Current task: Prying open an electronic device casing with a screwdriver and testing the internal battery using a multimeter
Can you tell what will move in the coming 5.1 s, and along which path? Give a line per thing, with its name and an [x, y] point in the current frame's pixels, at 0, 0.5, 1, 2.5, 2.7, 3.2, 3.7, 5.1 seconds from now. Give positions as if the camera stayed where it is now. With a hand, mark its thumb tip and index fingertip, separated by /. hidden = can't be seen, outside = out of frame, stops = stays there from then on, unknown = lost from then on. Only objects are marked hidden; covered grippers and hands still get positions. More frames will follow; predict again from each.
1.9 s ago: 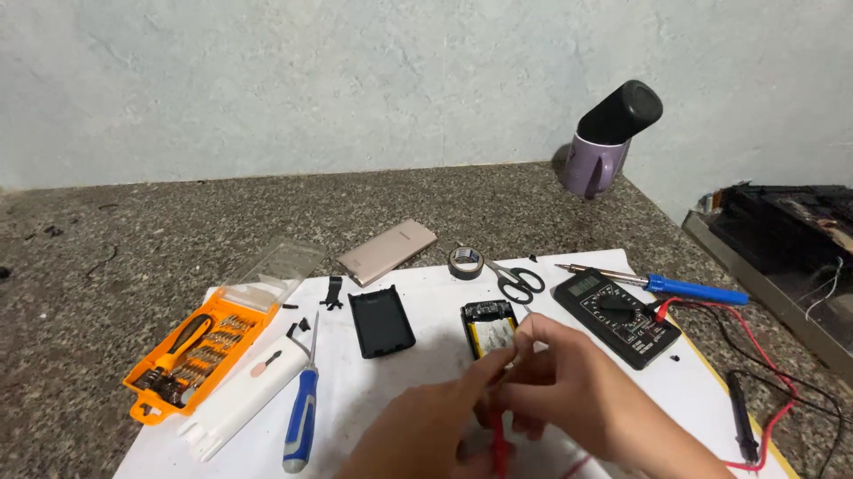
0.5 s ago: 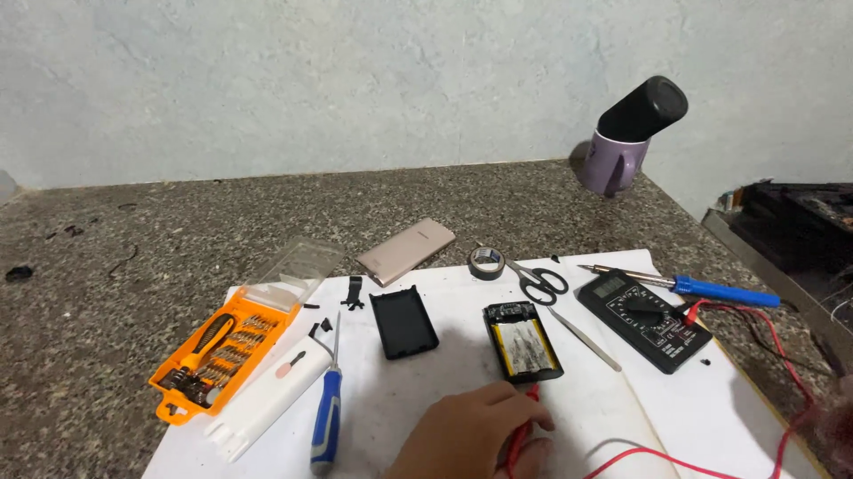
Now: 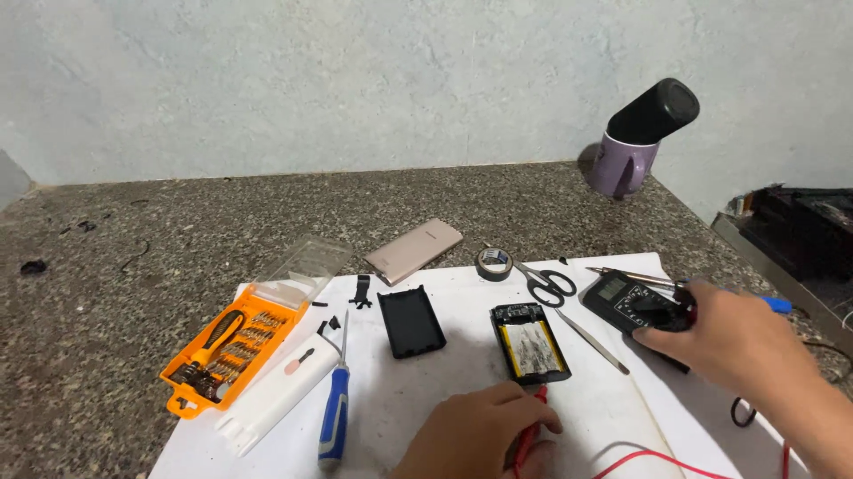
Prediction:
black digital multimeter: [640, 317] [617, 327] [620, 327] [612, 329] [612, 330] [618, 325] [639, 328] [639, 328]
red multimeter probe: [532, 423] [538, 423] [621, 374] [641, 377] [641, 379] [643, 372] [520, 329] [493, 313]
black multimeter probe: hidden [664, 290] [625, 298] [631, 299] [623, 306] [631, 257] [643, 271] [590, 293]
left hand: [544, 453]/[553, 432] [554, 443]/[563, 419] [627, 405]/[630, 382] [634, 449]/[654, 385] [633, 436]/[655, 385] [634, 419]/[659, 379] [529, 380]/[545, 318] [501, 301]/[509, 312]
right hand: [636, 335]/[686, 327] [631, 317]/[668, 317] [605, 321]/[623, 315] [627, 321]/[610, 316] [617, 336]/[627, 320] [627, 266]/[630, 282] [623, 262]/[606, 270] [560, 298]/[549, 301]

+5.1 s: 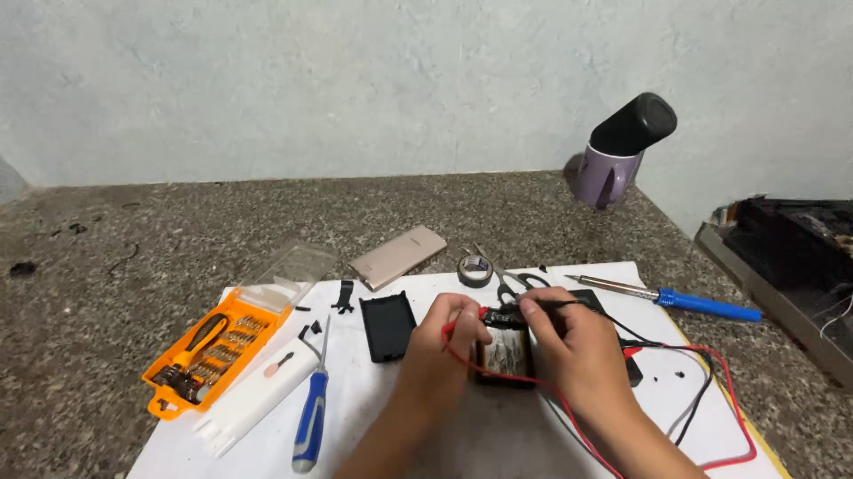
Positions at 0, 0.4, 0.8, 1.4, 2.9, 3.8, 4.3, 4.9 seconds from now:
red multimeter probe: [462, 322] [460, 330] [441, 342] [439, 344] [443, 348] [453, 367] stops
black multimeter probe: [544, 305] [541, 307] [518, 312] [534, 307] [517, 328] [498, 360] [496, 357] [502, 354]
opened black device with exposed battery: [504, 349] [503, 351] [479, 360] stops
left hand: [469, 311]/[478, 321] [472, 321]/[479, 330] [453, 322]/[458, 337] [459, 329]/[460, 351] [462, 331]/[459, 343] unknown
right hand: [527, 308]/[518, 311] [523, 309]/[519, 300] [507, 316]/[499, 311] [527, 301]/[514, 315] [494, 330]/[484, 333] [473, 359]/[466, 351] [472, 357]/[468, 346] [474, 357]/[466, 344]

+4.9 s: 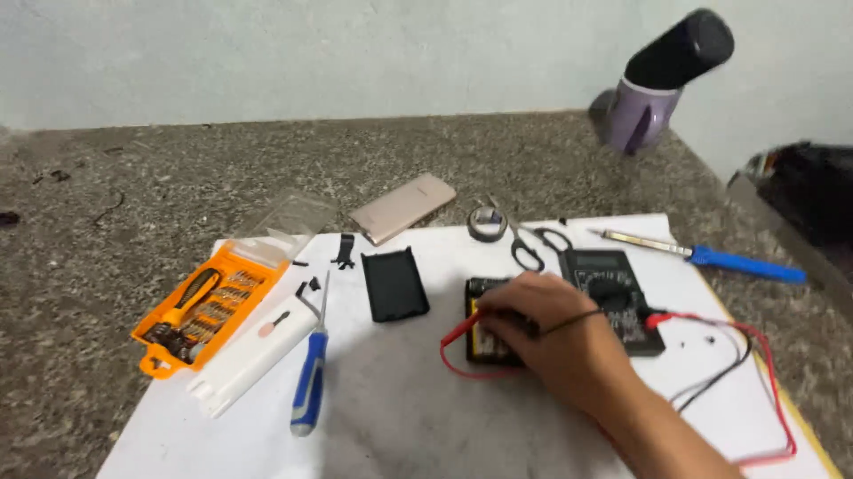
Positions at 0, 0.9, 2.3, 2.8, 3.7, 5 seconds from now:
black digital multimeter: [612, 299] [612, 299] [612, 299] [612, 299] [571, 309] [576, 295]
red multimeter probe: [462, 327] [467, 291] [450, 289] [446, 288] [452, 300] [433, 291]
black multimeter probe: [516, 321] [529, 303] [527, 302] [543, 295] [607, 274] [551, 277]
left hand: [102, 253]/[86, 235] [485, 299]/[499, 284] [471, 282]/[480, 289] [467, 281]/[476, 291] [471, 297]/[482, 297] [453, 284]/[467, 292]
right hand: [484, 323]/[476, 308] [498, 302]/[489, 295] [511, 303]/[497, 279] [527, 294]/[517, 293] [596, 267]/[579, 244] [555, 276]/[540, 269]

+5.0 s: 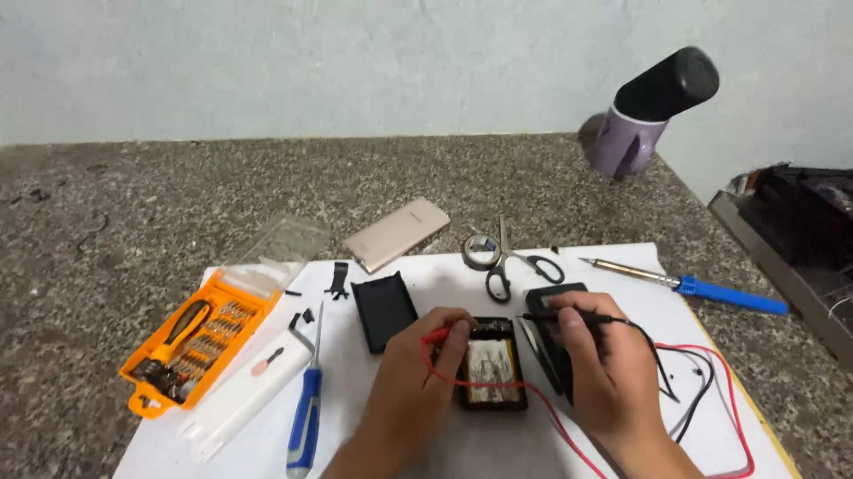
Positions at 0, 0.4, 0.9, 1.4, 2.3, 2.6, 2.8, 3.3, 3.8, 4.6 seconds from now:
red multimeter probe: [444, 334] [448, 342] [448, 338] [448, 337] [460, 326] [466, 318] [456, 311] [465, 325] [467, 325] [473, 328]
black multimeter probe: [566, 317] [548, 330] [540, 327] [546, 323] [541, 307] [543, 308] [543, 303] [543, 310] [550, 313] [557, 309]
opened black device with exposed battery: [492, 363] [492, 363] [492, 363] [492, 363] [516, 350] [527, 349] [524, 345] [524, 363] stops
left hand: [466, 328]/[479, 333] [471, 326]/[489, 348] [469, 324]/[487, 348] [468, 322]/[488, 348] [474, 318]/[481, 311] [474, 313]/[478, 303] [465, 311]/[471, 308] [482, 317]/[488, 319] [479, 311]/[486, 314] [486, 312]/[487, 318]
right hand: [570, 317]/[554, 307] [547, 331]/[544, 324] [554, 323]/[538, 324] [549, 319]/[537, 317] [548, 298]/[537, 299] [555, 302]/[549, 298] [551, 301]/[543, 299] [558, 303]/[555, 307] [554, 298]/[544, 307] [566, 295]/[552, 304]

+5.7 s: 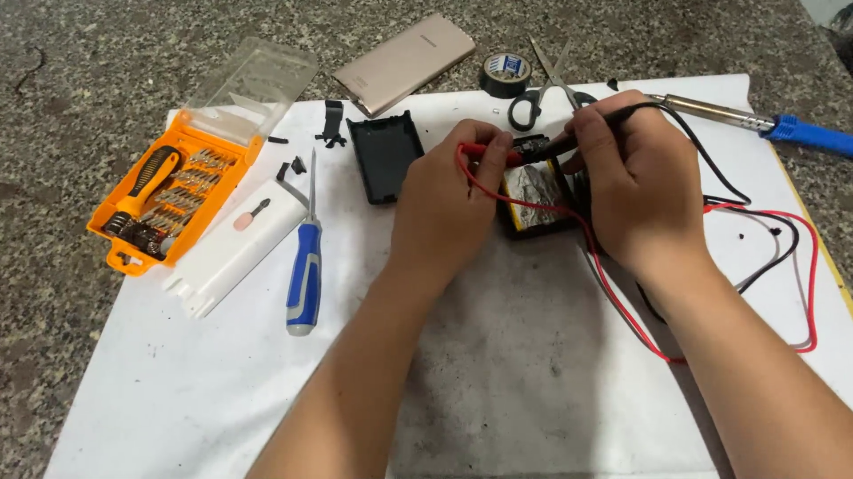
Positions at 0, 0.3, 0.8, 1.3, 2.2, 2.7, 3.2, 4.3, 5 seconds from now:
black multimeter probe: [576, 137] [594, 129] [592, 133] [584, 138] [587, 138] [582, 136] [583, 135] [585, 139] [596, 133]
right hand: [586, 112]/[573, 133] [607, 109]/[592, 126] [595, 110]/[587, 129] [576, 123]/[578, 129] [577, 119]/[576, 132] [576, 119]/[576, 136] [576, 122]/[575, 134] [579, 126]/[573, 134] [586, 120]/[580, 130]

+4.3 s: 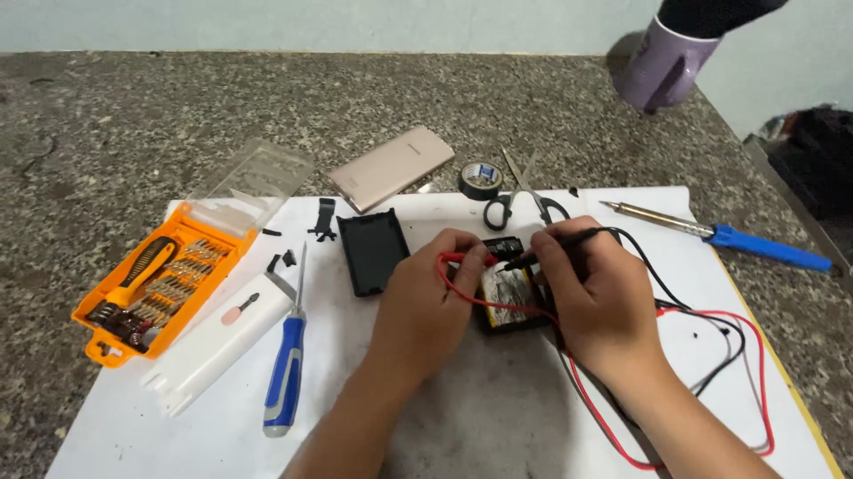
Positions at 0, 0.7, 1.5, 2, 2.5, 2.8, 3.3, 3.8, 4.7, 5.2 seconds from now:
black multimeter probe: [549, 249] [558, 245] [564, 240] [567, 243] [550, 242] [558, 240] [552, 248] [557, 256] [553, 263] [552, 264]
left hand: [479, 244]/[485, 256] [478, 246]/[484, 264] [481, 245]/[487, 259] [485, 246]/[491, 262] [478, 243]/[487, 258] [475, 244]/[481, 257] [465, 240]/[469, 245] [471, 243]/[476, 255] [474, 251]/[470, 285] [472, 247]/[472, 280]
right hand: [543, 238]/[539, 243] [549, 235]/[544, 240] [552, 232]/[545, 238] [554, 235]/[546, 241] [547, 236]/[538, 242] [551, 234]/[548, 241] [544, 239]/[545, 245] [554, 238]/[546, 261] stops

